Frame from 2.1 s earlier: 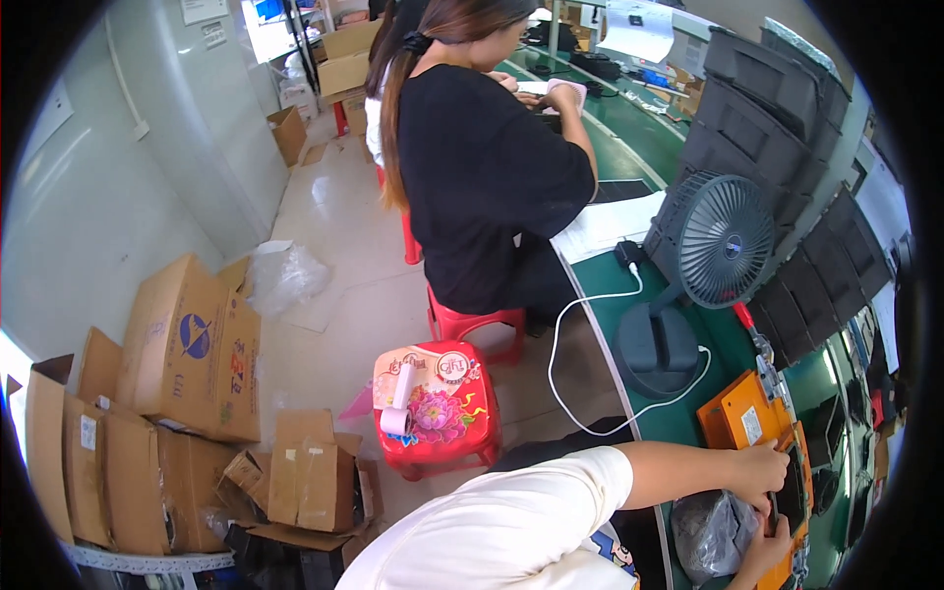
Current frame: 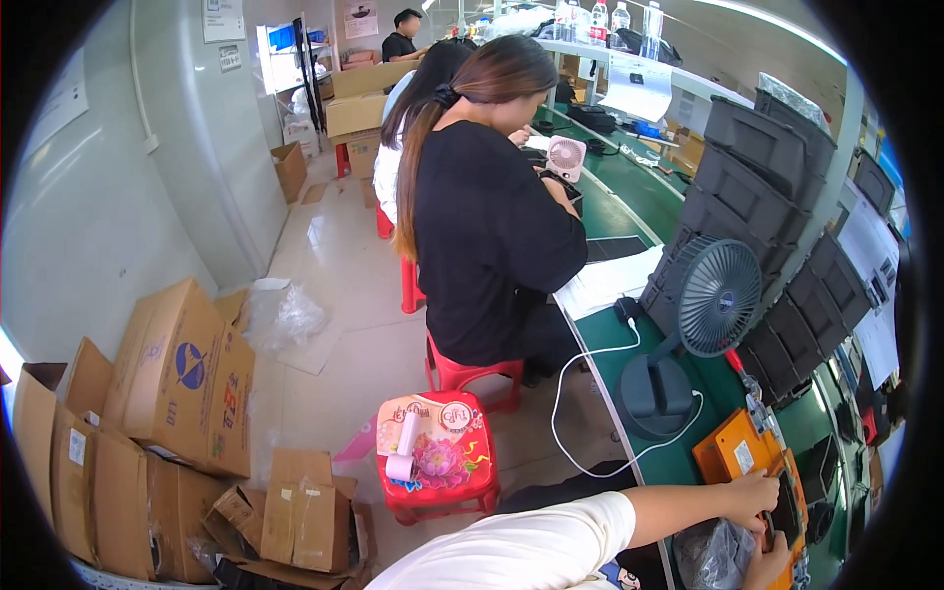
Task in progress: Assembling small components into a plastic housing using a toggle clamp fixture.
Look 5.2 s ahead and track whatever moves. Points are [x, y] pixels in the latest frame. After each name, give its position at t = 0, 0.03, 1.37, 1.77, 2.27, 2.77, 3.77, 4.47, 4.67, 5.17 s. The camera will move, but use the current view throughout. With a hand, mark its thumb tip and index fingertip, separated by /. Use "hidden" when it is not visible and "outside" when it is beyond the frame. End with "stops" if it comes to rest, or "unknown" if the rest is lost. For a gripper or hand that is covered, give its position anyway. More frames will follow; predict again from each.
right hand: [759, 529]/[772, 532] [759, 529]/[771, 532] [756, 539]/[768, 542] [754, 539]/[766, 543] [750, 544]/[765, 545] [749, 545]/[765, 544] [745, 539]/[763, 543] stops

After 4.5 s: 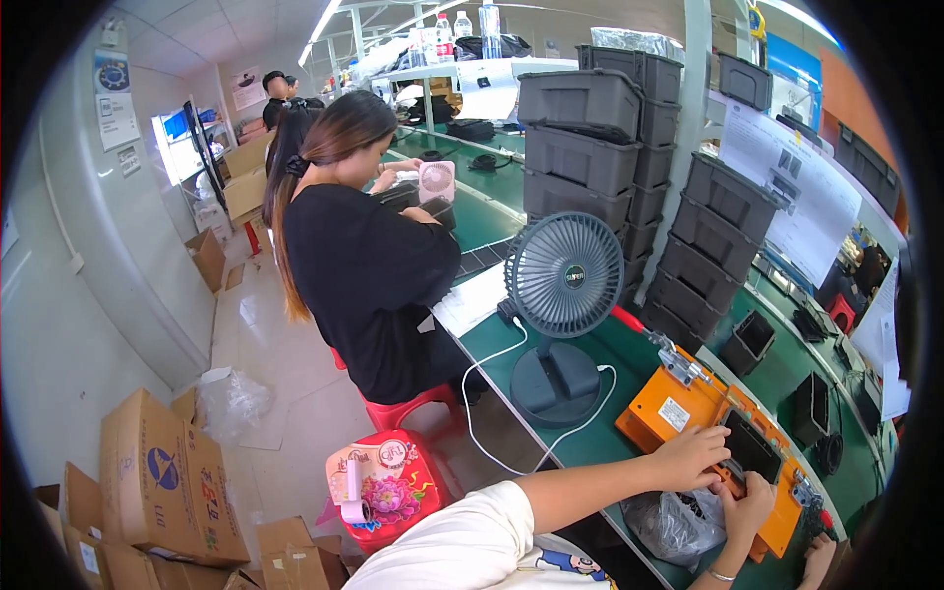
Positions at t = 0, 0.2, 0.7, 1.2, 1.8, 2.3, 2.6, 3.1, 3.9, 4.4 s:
dark gray plastic housing: [810, 409] [810, 409] [810, 409] [810, 409] [810, 409] [810, 409] [810, 409] [810, 409] [810, 409] [848, 413]
right hand: [717, 487]/[745, 482] [717, 489]/[744, 485] [714, 489]/[744, 486] [713, 493]/[743, 490] [714, 494]/[742, 488] [714, 494]/[743, 488] [713, 494]/[742, 488] [704, 495]/[734, 492] [701, 491]/[728, 491] [811, 420]/[826, 419]

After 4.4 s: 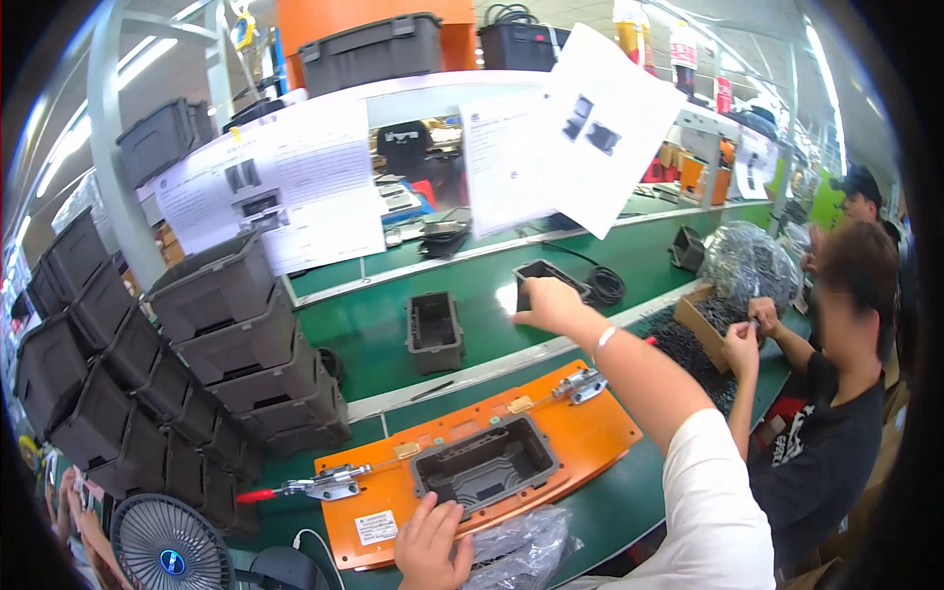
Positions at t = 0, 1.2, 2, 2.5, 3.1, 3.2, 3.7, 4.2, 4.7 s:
dark gray plastic housing: [549, 288] [433, 290] [561, 287] stops
dark gray plastic housing: [434, 330] [434, 330] [459, 328] [475, 312] [412, 332] [386, 308] [207, 225] [187, 242] [187, 242]
right hand: [517, 326]/[533, 302] [421, 339]/[412, 301] [463, 327]/[465, 293] [469, 340]/[473, 331] [468, 375]/[463, 371] [457, 355]/[454, 347] [248, 228]/[246, 194] [220, 231]/[223, 169] [655, 385]/[657, 381]

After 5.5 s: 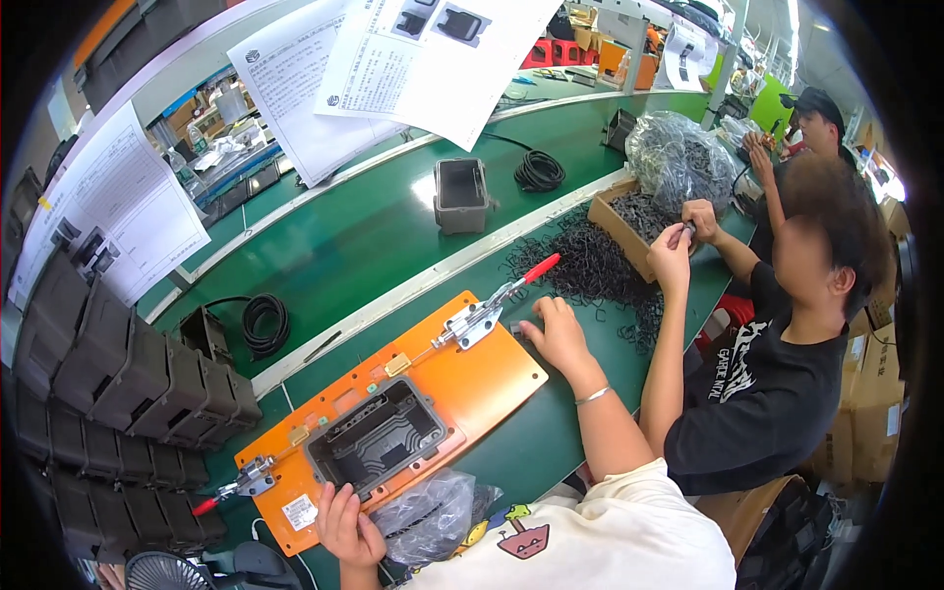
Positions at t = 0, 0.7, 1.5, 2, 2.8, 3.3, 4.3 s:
small gray plastic latch: hidden hidden hidden hidden [323, 473] [316, 477] [289, 488]
small gray plastic latch: hidden hidden hidden hidden [375, 429] [392, 428] [396, 375]
left hand: [359, 517]/[353, 497] [369, 507]/[365, 490] [378, 500]/[367, 487] [384, 455]/[364, 428] [328, 475]/[309, 479] [326, 490]/[305, 471] [289, 492]/[285, 478]
right hand: [524, 328]/[533, 315] [541, 300]/[542, 314] [564, 304]/[566, 316] [380, 437]/[376, 442] [381, 398]/[356, 433] [397, 398]/[402, 415] [391, 369]/[388, 361]

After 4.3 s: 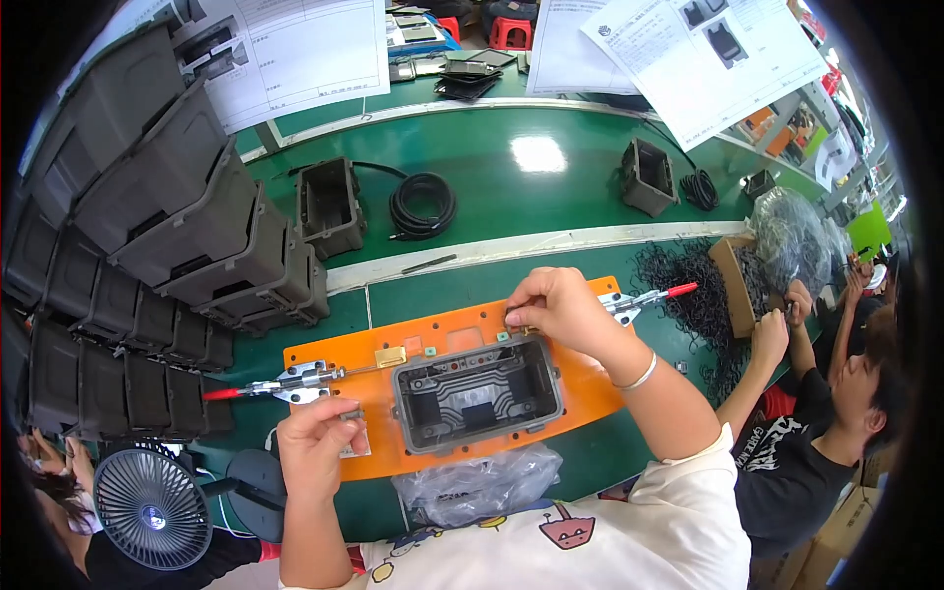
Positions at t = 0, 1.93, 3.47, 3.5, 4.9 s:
small gray plastic latch: [351, 414] [430, 334] [412, 346] stops
left hand: [351, 419]/[352, 402] [432, 338]/[424, 320] [438, 478]/[444, 467] [429, 459]/[433, 449] [165, 379]/[180, 376]
right hand: [512, 319]/[512, 309] [519, 377]/[533, 314] [522, 393]/[526, 389] [532, 361]/[535, 358] [424, 358]/[426, 335]

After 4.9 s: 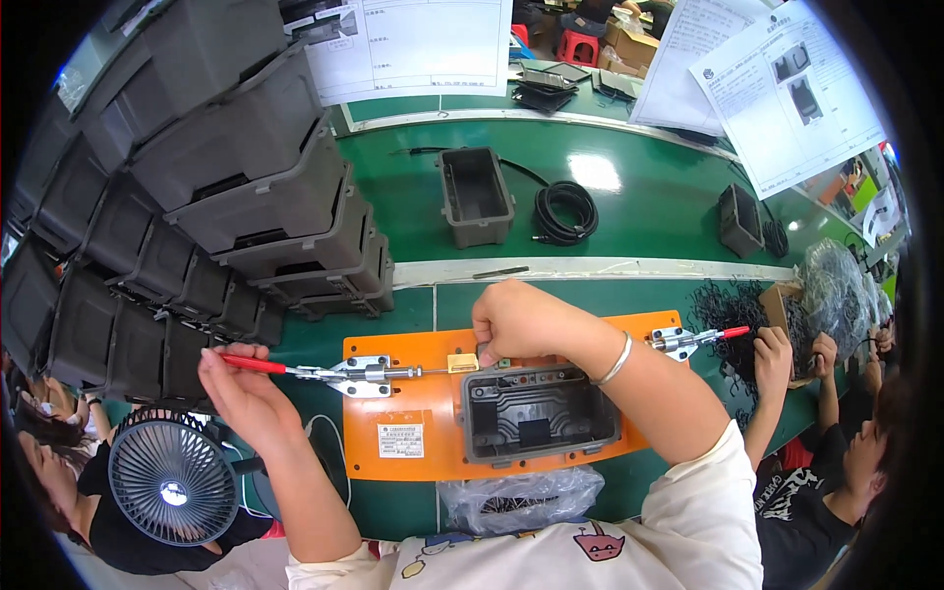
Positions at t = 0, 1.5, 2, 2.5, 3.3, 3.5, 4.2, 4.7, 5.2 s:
dark gray plastic housing: [538, 412] [538, 412] [538, 412] [538, 412] [548, 424] [551, 427] [652, 196] [675, 194] [675, 194]
dark gray plastic housing: [476, 195] [476, 195] [476, 195] [476, 195] [476, 195] [476, 195] [476, 195] [543, 194] [561, 411]
small gray plastic latch: hidden hidden hidden hidden [631, 349] [628, 383] hidden hidden hidden
red-handled toggle clamp: [339, 375] [365, 368] [346, 376] stops
red-handled toggle clamp: [687, 341] [687, 341] [668, 336] [685, 344] stops
left hand: [208, 351]/[225, 349] [349, 332]/[330, 344] [585, 376]/[574, 350] [579, 367]/[574, 346] [466, 434]/[437, 439] [474, 420]/[467, 413] [530, 432]/[511, 421] [535, 431]/[499, 378] [503, 467]/[468, 399]
right hand: [488, 366]/[493, 343] [519, 344]/[529, 319] [767, 305]/[746, 309] [615, 326]/[612, 292] [636, 431]/[666, 419] [635, 466]/[674, 460] [651, 209]/[643, 218] [519, 259]/[531, 243] [567, 453]/[566, 442]

